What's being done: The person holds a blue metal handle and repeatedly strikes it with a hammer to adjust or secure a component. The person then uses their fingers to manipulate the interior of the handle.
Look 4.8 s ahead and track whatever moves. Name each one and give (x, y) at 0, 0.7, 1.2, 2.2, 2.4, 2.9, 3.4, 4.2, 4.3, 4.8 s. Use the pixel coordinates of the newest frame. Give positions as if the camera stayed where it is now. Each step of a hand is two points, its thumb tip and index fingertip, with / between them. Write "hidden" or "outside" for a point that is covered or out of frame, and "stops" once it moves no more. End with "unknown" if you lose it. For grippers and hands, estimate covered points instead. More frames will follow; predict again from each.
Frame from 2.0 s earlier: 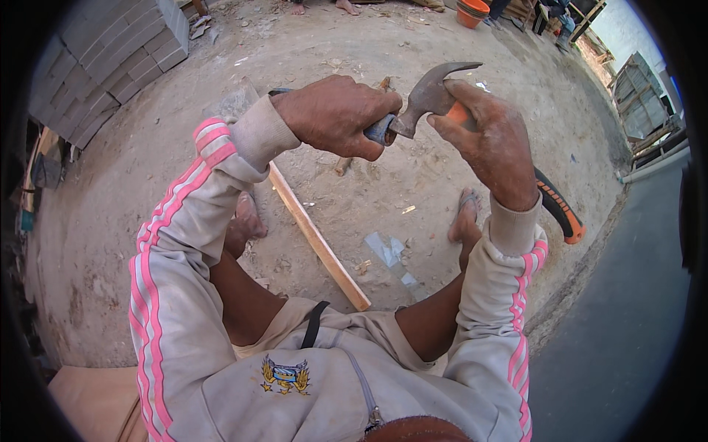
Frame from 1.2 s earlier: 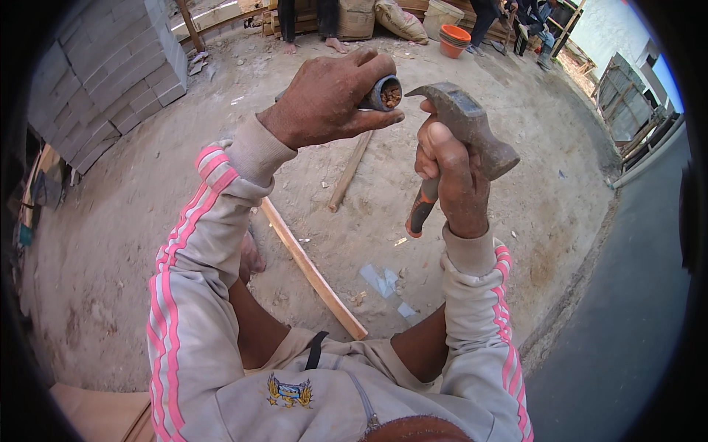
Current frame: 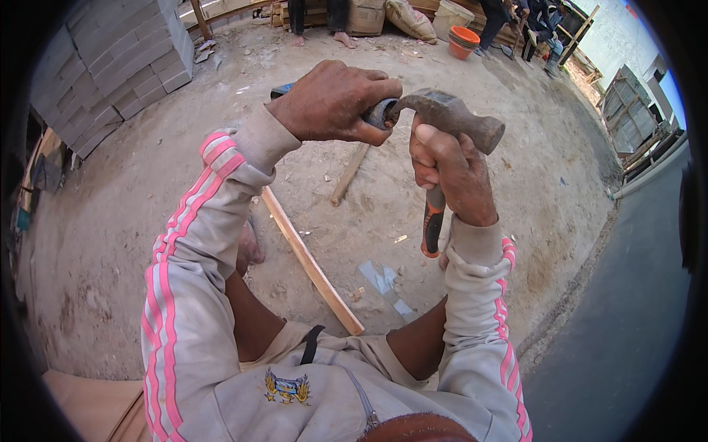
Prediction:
claw hammer with orange and black grip: (440, 171) (432, 169) (479, 159) (425, 213) (411, 232) (402, 235) (394, 234) (396, 235) (397, 234) (428, 163)
blue D-shaped shovel handle: (330, 103) (329, 102) (330, 124) (292, 198) (286, 219) (280, 217) (275, 214) (278, 211) (277, 209) (323, 201)
left hand: (378, 131)/(386, 97) (378, 125)/(383, 97) (365, 151)/(376, 125) (338, 232)/(326, 201) (332, 248)/(318, 225) (323, 244)/(308, 226) (312, 238)/(306, 222) (319, 238)/(306, 220) (324, 237)/(310, 218) (325, 140)/(342, 167)
right hand: (422, 127)/(415, 137) (414, 127)/(404, 121) (434, 136)/(451, 107) (377, 193)/(387, 178) (364, 216)/(373, 201) (354, 217)/(360, 201) (351, 220)/(354, 204) (348, 218)/(358, 203) (350, 216)/(359, 202) (403, 154)/(415, 130)

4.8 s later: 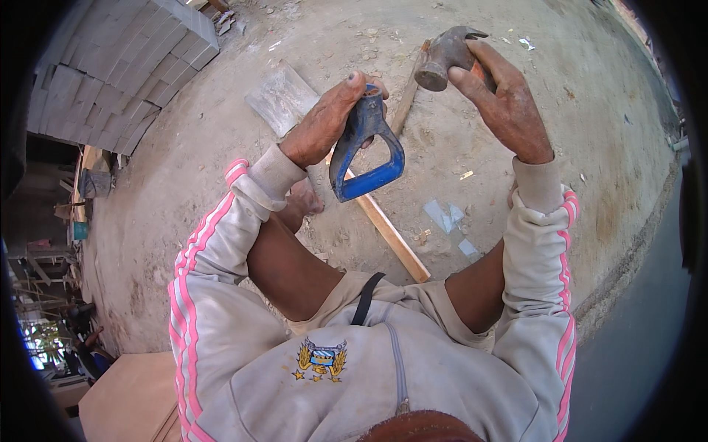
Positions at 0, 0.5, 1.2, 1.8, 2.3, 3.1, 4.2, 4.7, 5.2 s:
claw hammer with orange and black grip: (482, 86) (444, 146) (431, 149) (406, 162) (406, 183) (388, 183) (450, 186) (456, 229) (426, 263)
blue D-shaped shovel handle: (366, 141) (357, 130) (353, 127) (346, 100) (361, 68) (325, 138) (358, 173) (320, 163) (291, 176)
left hand: (354, 72)/(383, 101) (359, 62)/(370, 79) (365, 67)/(369, 84) (357, 61)/(353, 90) (358, 82)/(365, 83) (357, 113)/(323, 93) (403, 170)/(398, 169) (368, 139)/(369, 133) (335, 152)/(334, 149)
right hand: (449, 76)/(460, 49) (456, 59)/(426, 81) (421, 67)/(409, 89) (377, 101)/(395, 118) (372, 127)/(379, 137) (361, 174)/(372, 152) (422, 177)/(431, 149) (437, 220)/(445, 206) (419, 252)/(425, 249)

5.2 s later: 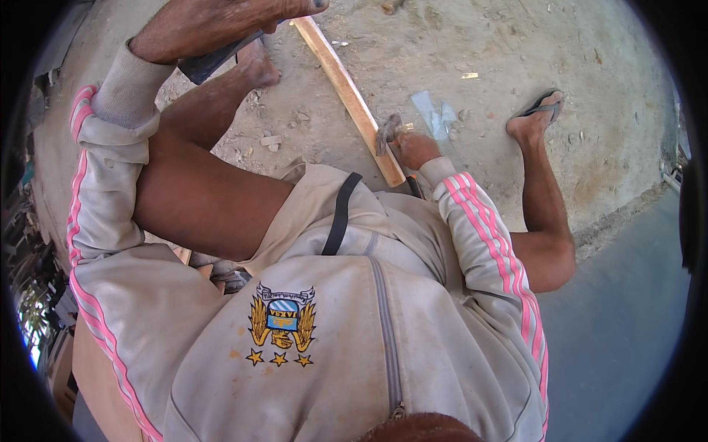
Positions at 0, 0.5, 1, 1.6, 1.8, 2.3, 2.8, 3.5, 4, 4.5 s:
blue D-shaped shovel handle: (232, 42) (218, 47) (217, 38) (250, 10) (266, 4) outside outside outside outside outside
left hand: (329, 2)/outside (299, 5)/outside outside outside outside outside outside outside outside outside
right hand: (395, 146)/(402, 143) (392, 86)/(389, 80) (391, 86)/(392, 83) (433, 91)/(435, 92) (478, 131)/(477, 134) (442, 35)/(443, 27) outside outside outside (454, 3)/(466, 3)

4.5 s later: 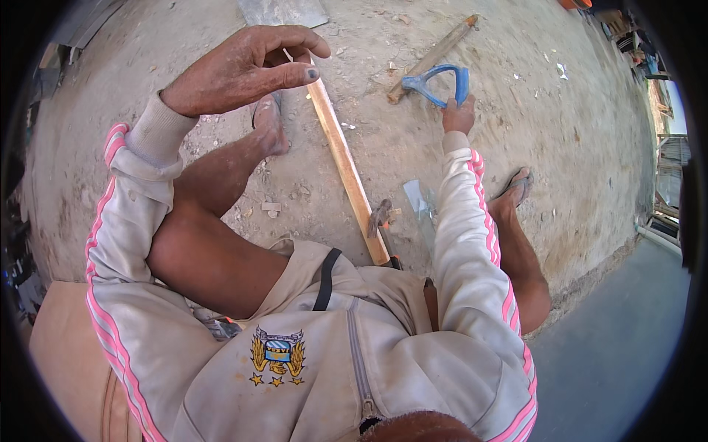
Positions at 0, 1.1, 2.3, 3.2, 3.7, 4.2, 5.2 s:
blue D-shaped shovel handle: (439, 85) (449, 112) (436, 100) (464, 82) (446, 74) (381, 62) (338, 116)
left hand: (315, 74)/(326, 57) (394, 88)/(402, 74) (311, 92)/(325, 60) (324, 120)/(331, 87) (318, 122)/(329, 90) (299, 102)/(308, 71) (298, 107)/(309, 77)
right hand: (451, 95)/(461, 95) (477, 134)/(462, 115) (446, 108)/(460, 97) (494, 83)/(504, 76) (452, 77)/(467, 65) (392, 89)/(405, 63) (346, 126)/(353, 102)

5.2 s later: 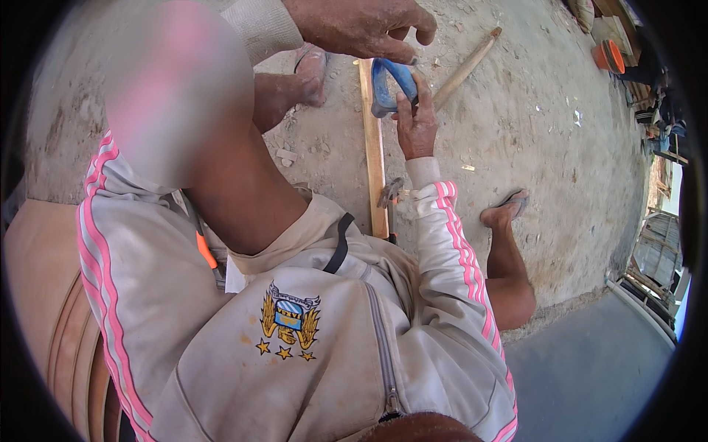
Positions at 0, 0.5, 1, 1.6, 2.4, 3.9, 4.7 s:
claw hammer with orange and black grip: (392, 218) (392, 218) (392, 218) (392, 218) (392, 218) (502, 221) (460, 192)
blue D-shaped shovel handle: (392, 86) (394, 84) (443, 92) (473, 90) (426, 47) (413, 75) (415, 55)
left hand: (407, 54)/(417, 37) (404, 54)/(412, 36) (397, 89)/(469, 92) (478, 133)/(490, 105) (472, 36)/(461, 15) (446, 128)/(444, 95) (427, 109)/(443, 81)
right hand: (397, 97)/(408, 79) (398, 92)/(412, 75) (479, 78)/(467, 81) (494, 88)/(477, 85) (426, 197)/(428, 196) (477, 195)/(470, 207) (430, 170)/(440, 173)

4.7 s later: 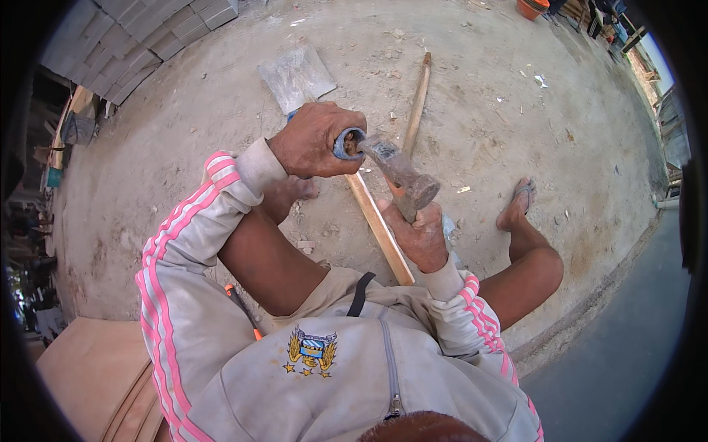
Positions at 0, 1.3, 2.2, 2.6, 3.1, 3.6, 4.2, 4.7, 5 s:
claw hammer with orange and black grip: (409, 210) (439, 173) (473, 192) (430, 212) (406, 231) (401, 238) stops
blue D-shaped shovel handle: (326, 135) (354, 143) (350, 189) (350, 164) (312, 127) (370, 152) (357, 154) (370, 158) (369, 164)
left hand: (355, 165)/(354, 140) (347, 137)/(346, 135) (343, 173)/(344, 169) (341, 163)/(341, 162) (295, 128)/(311, 127) (357, 141)/(349, 141) (344, 149)/(334, 131) (255, 147)/(247, 129) (263, 156)/(255, 131)
right hand: (381, 207)/(393, 205) (414, 164)/(427, 147) (458, 180)/(462, 174) (417, 210)/(424, 206) (397, 229)/(407, 220) (377, 172)/(387, 148) (367, 170)/(379, 126) (377, 175)/(386, 162) (369, 184)/(381, 172)

